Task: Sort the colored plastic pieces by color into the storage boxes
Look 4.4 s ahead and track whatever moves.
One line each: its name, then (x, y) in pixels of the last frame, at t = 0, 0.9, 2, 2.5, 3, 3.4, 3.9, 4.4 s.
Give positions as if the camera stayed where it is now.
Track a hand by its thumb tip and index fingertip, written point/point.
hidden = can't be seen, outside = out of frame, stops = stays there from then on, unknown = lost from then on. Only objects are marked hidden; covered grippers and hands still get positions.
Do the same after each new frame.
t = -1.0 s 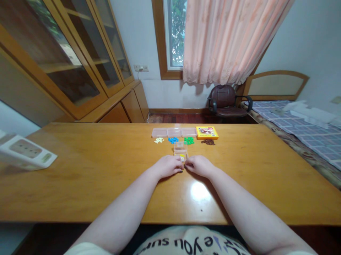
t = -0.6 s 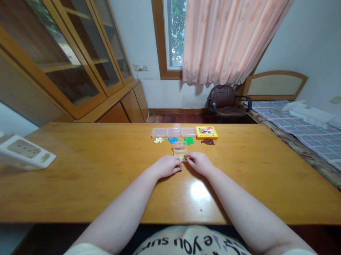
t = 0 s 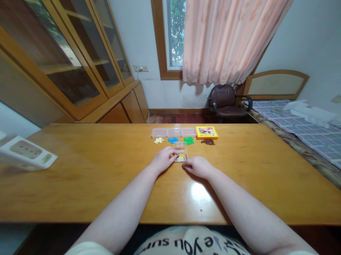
small clear plastic box: (181, 156) (180, 155) (181, 157) (181, 155) (175, 157) (143, 149) (141, 133) (142, 133)
left hand: (176, 156)/(178, 156) (175, 152)/(175, 146) (179, 164)/(183, 156) (185, 173)/(185, 157) (185, 177)/(180, 158) (153, 159)/(147, 149) (154, 138)/(148, 129) (165, 144)/(162, 133)

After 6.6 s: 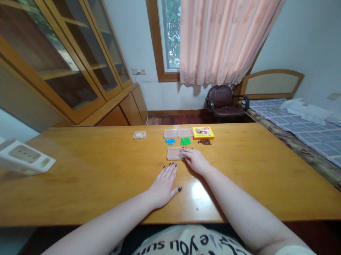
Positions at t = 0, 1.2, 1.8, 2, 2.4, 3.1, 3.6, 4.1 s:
clear rectangular hinged storage box: (176, 154) (178, 154) (178, 154) (178, 155) (178, 157) (180, 158) (181, 159) (184, 161)
left hand: (179, 188)/(177, 169) (176, 164)/(172, 143) (177, 156)/(174, 146) (179, 157)/(176, 147) (181, 158)/(179, 150) (179, 156)/(177, 151) (180, 155)/(179, 150) (177, 159)/(179, 150)
right hand: (184, 157)/(179, 153) (185, 160)/(183, 151) (183, 162)/(181, 149) (182, 161)/(180, 150) (182, 160)/(180, 150) (182, 159)/(180, 148) (186, 155)/(184, 147) (195, 144)/(192, 145)

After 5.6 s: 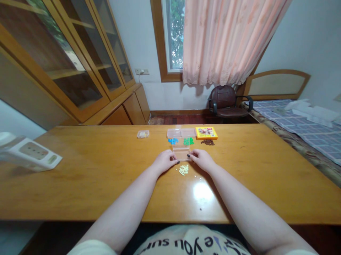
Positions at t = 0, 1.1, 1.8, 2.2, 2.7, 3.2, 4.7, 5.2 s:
left hand: (178, 161)/(176, 162) (175, 169)/(177, 170) (174, 157)/(176, 157) (178, 169)/(180, 169) (180, 167)/(181, 168) (181, 172)/(184, 171) (183, 169)/(183, 169) (181, 168)/(182, 168)
right hand: (189, 156)/(191, 159) (191, 167)/(190, 168) (188, 170)/(185, 173) (188, 169)/(186, 170) (189, 156)/(188, 158) (192, 170)/(191, 171) (190, 169)/(188, 170) (188, 170)/(187, 172)

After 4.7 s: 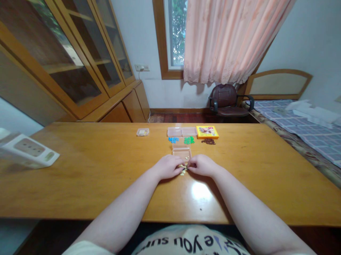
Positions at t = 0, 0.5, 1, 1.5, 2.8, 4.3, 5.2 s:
right hand: (190, 168)/(188, 169) (188, 169)/(187, 171) (190, 159)/(187, 158) (187, 167)/(185, 167) (185, 168)/(184, 170) (189, 158)/(187, 156) (185, 166)/(185, 167)

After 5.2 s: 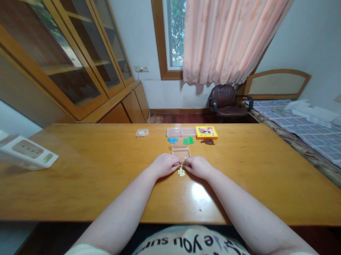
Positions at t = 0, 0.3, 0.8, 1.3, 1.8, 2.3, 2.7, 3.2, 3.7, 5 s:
left hand: (179, 165)/(180, 166) (179, 168)/(181, 169) (178, 162)/(178, 163) (180, 167)/(180, 167) (178, 163)/(178, 164) (179, 167)/(178, 168) (179, 163)/(178, 164) (177, 169)/(179, 170) (176, 170)/(177, 172) (178, 173)/(180, 174)
right hand: (184, 167)/(185, 168) (184, 167)/(185, 168) (186, 166)/(185, 167) (185, 166)/(186, 168) (185, 167)/(185, 169) (188, 159)/(185, 156) (192, 170)/(189, 170) (191, 169)/(187, 170) (190, 169)/(188, 170) (187, 170)/(184, 172)

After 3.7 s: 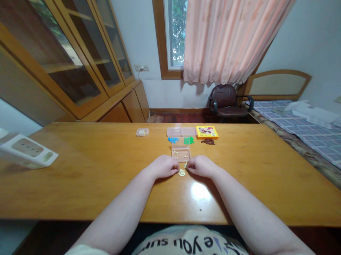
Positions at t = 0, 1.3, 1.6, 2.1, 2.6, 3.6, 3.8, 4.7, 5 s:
left hand: (176, 170)/(177, 172) (178, 173)/(180, 174) (176, 172)/(179, 174) (176, 171)/(180, 171) (176, 169)/(178, 171) (175, 168)/(177, 169) (175, 169)/(176, 170) (178, 163)/(179, 164) (178, 167)/(179, 167)
right hand: (190, 169)/(188, 170) (187, 170)/(184, 172) (187, 168)/(185, 170) (187, 168)/(186, 170) (187, 168)/(185, 170) (187, 170)/(183, 170) (187, 169)/(184, 170) (186, 167)/(185, 166) (189, 157)/(188, 155)

